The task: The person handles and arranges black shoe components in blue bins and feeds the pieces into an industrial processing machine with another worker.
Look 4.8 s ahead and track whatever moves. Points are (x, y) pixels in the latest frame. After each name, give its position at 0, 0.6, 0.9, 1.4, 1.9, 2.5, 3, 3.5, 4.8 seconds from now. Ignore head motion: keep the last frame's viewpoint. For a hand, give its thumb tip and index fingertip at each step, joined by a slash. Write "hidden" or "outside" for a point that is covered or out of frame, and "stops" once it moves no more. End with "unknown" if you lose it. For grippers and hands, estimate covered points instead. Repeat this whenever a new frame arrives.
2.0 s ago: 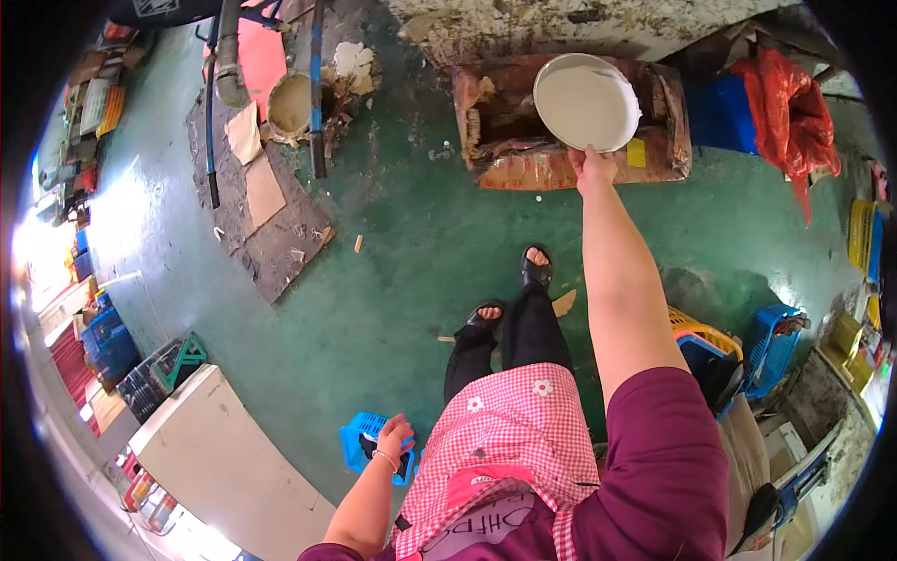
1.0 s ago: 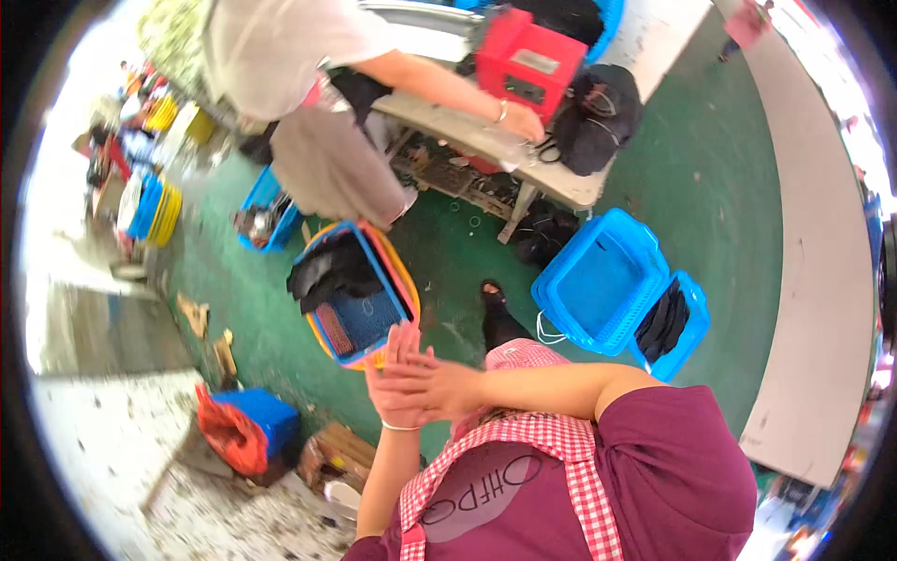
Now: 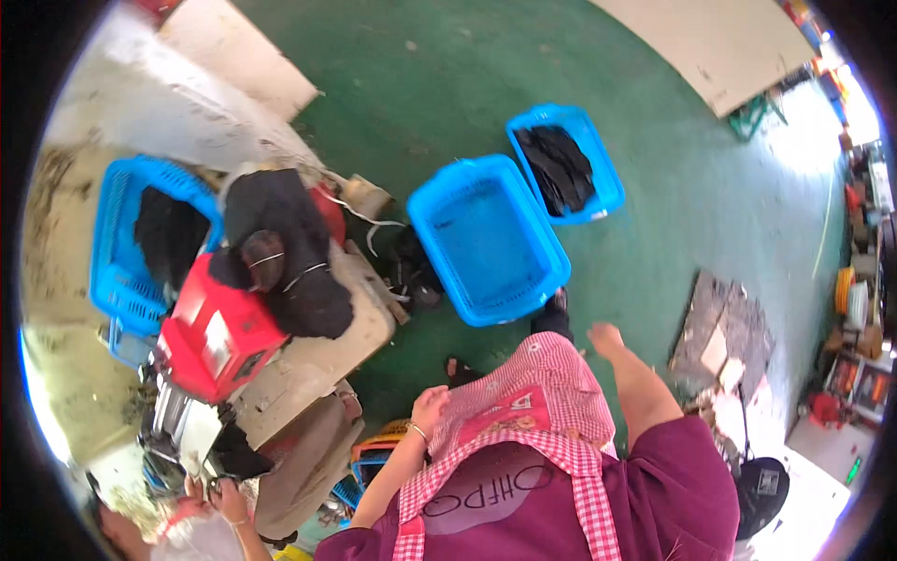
empty blue plastic basket: (488, 240) (479, 259) (488, 249) (480, 235) (480, 235) (480, 235) (480, 235) (487, 241) (145, 252)
blue basket of black pieces: (151, 241) (151, 241) (151, 241) (151, 241) (152, 246) (374, 72) (587, 152) (554, 163) (554, 163)
left hand: (447, 394)/(449, 389) (515, 359)/(510, 360) (513, 377)/(505, 375) (430, 420)/(433, 417) (421, 424)/(423, 419) (404, 419)/(409, 415) (486, 375)/(483, 371) (461, 305)/(444, 314) (418, 426)/(422, 423)
right hand: (587, 333)/(592, 334) (546, 280)/(553, 269) (552, 260)/(556, 243) (220, 163)/(226, 137) (179, 173)/(181, 167) (543, 96)/(529, 82) (624, 198)/(629, 198) (553, 269)/(562, 264) (126, 151)/(116, 155)

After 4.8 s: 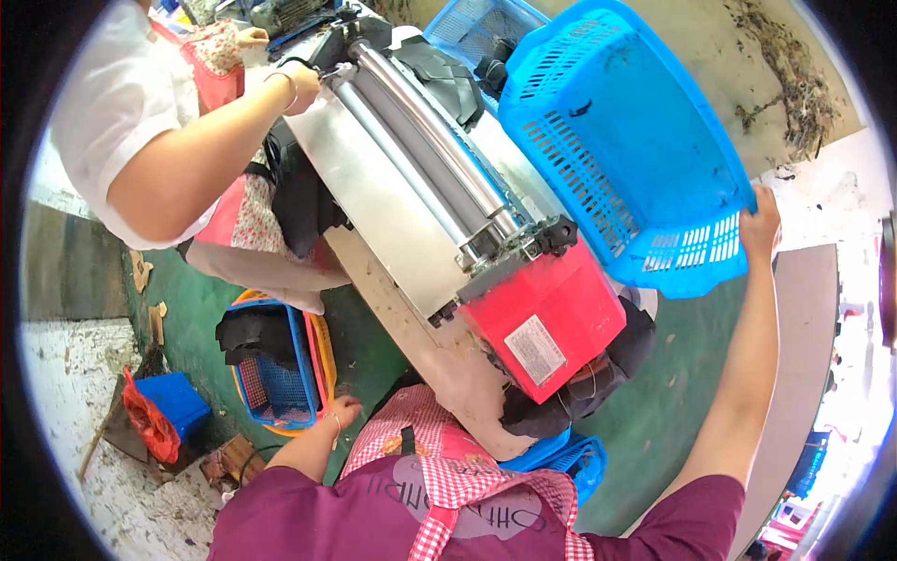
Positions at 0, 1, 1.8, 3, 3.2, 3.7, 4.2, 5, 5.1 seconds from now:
empty blue plastic basket: (631, 154) (633, 190) stops
left hand: (359, 408)/(359, 405) (353, 412)/(352, 406) (496, 364)/(497, 328) (411, 449)/(412, 443) (417, 455)/(420, 449) (446, 463)/(448, 456) (469, 417)/(460, 393) (485, 460)/(483, 437) (486, 458)/(484, 436)
right hand: (749, 208)/(752, 185) (701, 359)/(713, 348) (536, 506)/(541, 496) (461, 521)/(463, 518) (466, 503)/(465, 499) (477, 471)/(477, 470) (492, 451)/(497, 456) (506, 456)/(503, 455) (507, 455)/(503, 453)

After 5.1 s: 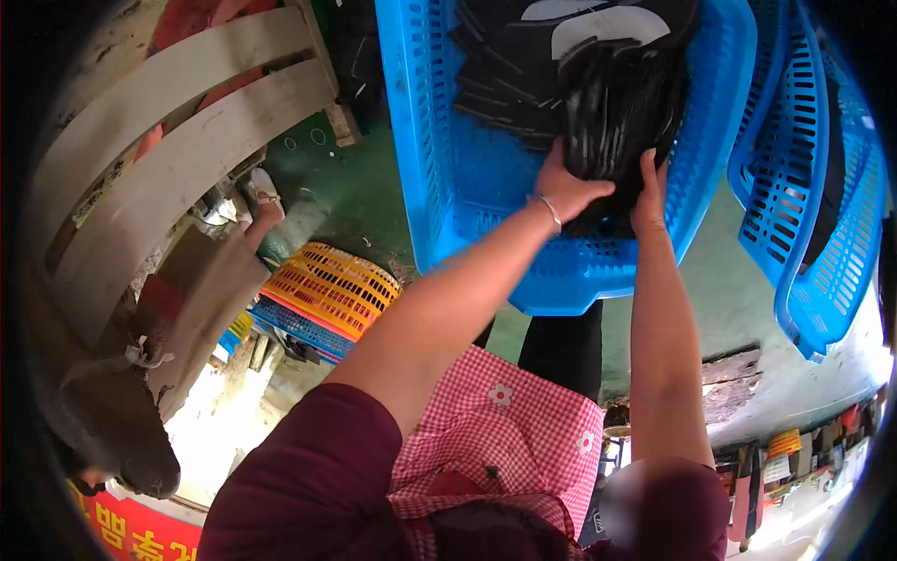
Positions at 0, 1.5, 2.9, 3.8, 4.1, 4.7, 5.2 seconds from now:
stack of black shoe pieces: (621, 129) outside (234, 495) (250, 487) (243, 492) (230, 484) (190, 457)
white tissue: hidden hidden (134, 457) hidden hidden (78, 403) (78, 403)
left hand: (614, 192)/(580, 143) outside (258, 471)/(269, 426) (264, 462)/(279, 416) (254, 463)/(269, 419) (234, 452)/(247, 420) (205, 425)/(218, 392)
right hand: (656, 147)/(664, 140) outside/(360, 543) (128, 389)/(117, 383) (178, 428)/(187, 410) (199, 436)/(222, 423) (169, 421)/(183, 402) (95, 338)/(101, 322)

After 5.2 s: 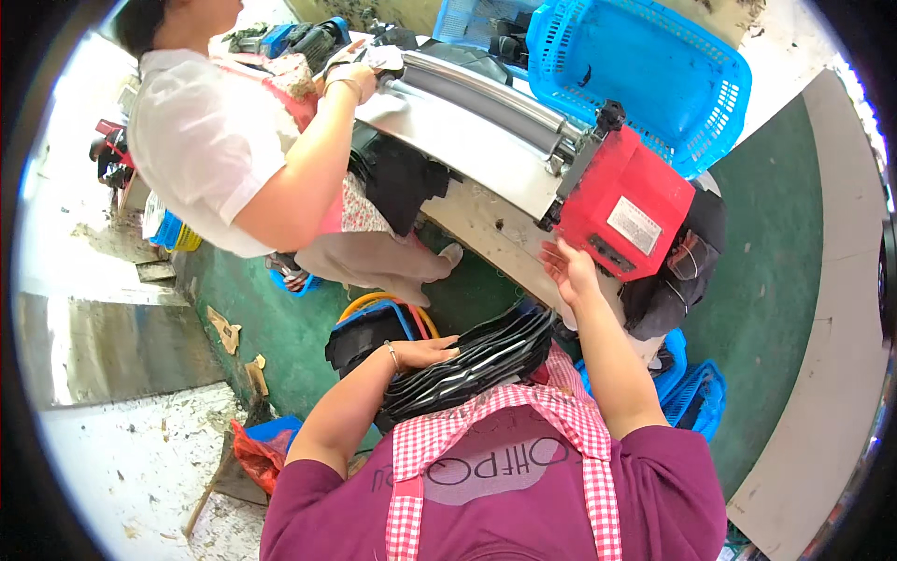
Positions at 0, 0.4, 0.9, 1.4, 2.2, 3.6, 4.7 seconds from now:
stack of black shoe pieces: (469, 362) (467, 336) (463, 298) (454, 304) (456, 296) hidden (468, 306)
left hand: (460, 354)/(467, 345) (454, 321)/(457, 314) (451, 278)/(463, 276) (449, 280)/(448, 271) (451, 276)/(447, 270) unknown
right hand: (561, 238)/(554, 237) (603, 273)/(601, 263) (605, 281)/(609, 272) (613, 276)/(637, 252) (612, 267)/(636, 250) (612, 266)/(637, 251) (611, 253)/(633, 233)

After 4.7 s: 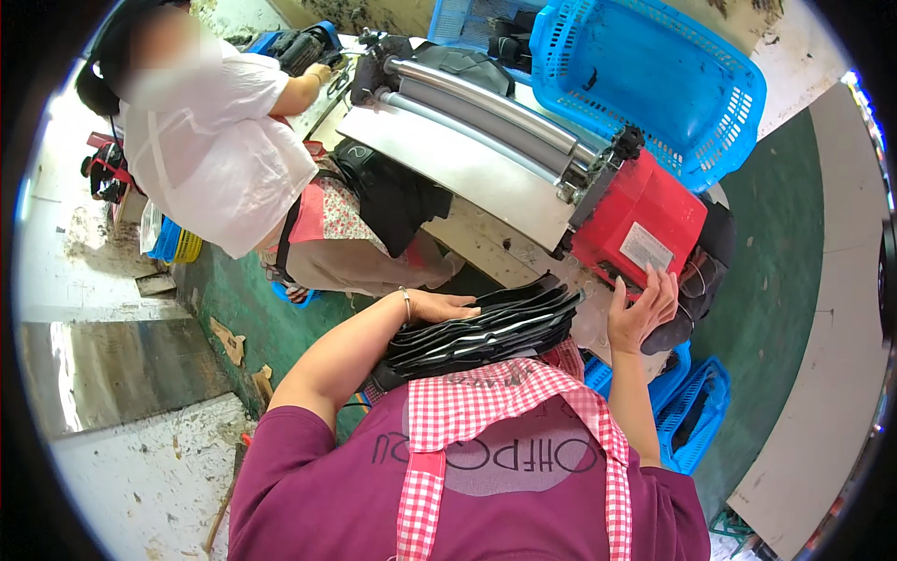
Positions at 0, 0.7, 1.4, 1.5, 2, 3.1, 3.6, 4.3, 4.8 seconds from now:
stack of black shoe pieces: (484, 331) (463, 330) (470, 335) (473, 340) (481, 339) (491, 266) (497, 254) (483, 261) (475, 259)
left hand: (483, 310)/(473, 303) (451, 316)/(455, 313) (472, 313)/(478, 320) (478, 311)/(484, 319) (507, 301)/(504, 319) (463, 258)/(478, 223) (474, 280)/(504, 218) (410, 324)/(418, 316) (412, 346)/(406, 344)
right hand: (627, 280)/(652, 263) (448, 167)/(429, 150) (507, 290)/(497, 305) (533, 335)/(504, 303) (554, 359)/(521, 303) (536, 283)/(543, 275) (534, 266)/(547, 245) (544, 277)/(574, 258) (544, 277)/(566, 259)

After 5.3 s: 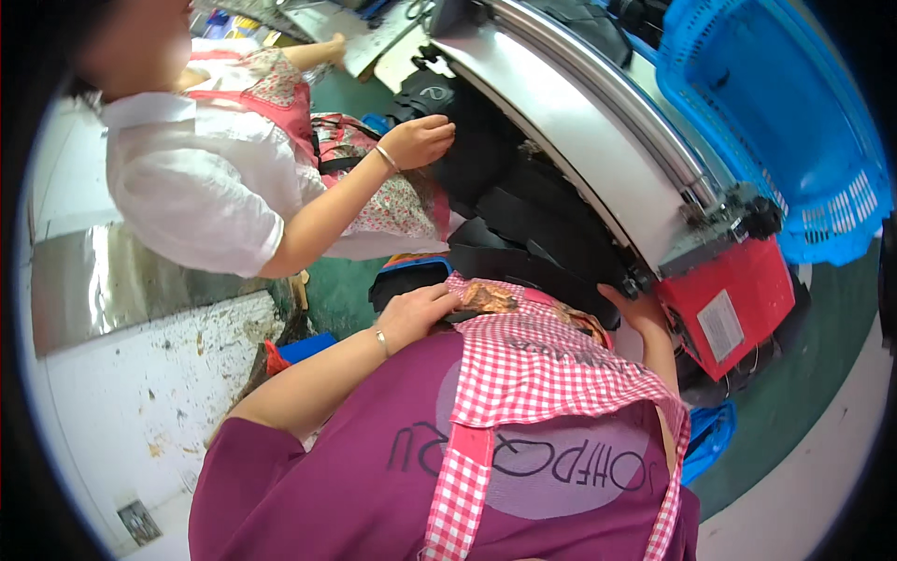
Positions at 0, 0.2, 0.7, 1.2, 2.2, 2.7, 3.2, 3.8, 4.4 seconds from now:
stack of black shoe pieces: (540, 236) (538, 232) (536, 232) (536, 237) (564, 266) (546, 273) (539, 274) (571, 285) (575, 234)
single black shoe piece: hidden hidden hidden hidden hidden hidden hidden (582, 248) (594, 172)
left hand: (444, 327)/(457, 302) (431, 339)/(438, 329) (438, 317)/(440, 306) (440, 333)/(452, 325) (552, 255)/(568, 237) (550, 291)/(578, 256) (529, 268)/(565, 240) (512, 283)/(543, 239) (545, 206)/(553, 189)
right hand: (600, 290)/(626, 266) (598, 289)/(626, 263) (598, 288)/(623, 262) (598, 288)/(622, 267) (605, 287)/(614, 268) (616, 313)/(627, 294) (644, 329)/(667, 277) (629, 260)/(635, 222) (676, 117)/(667, 112)

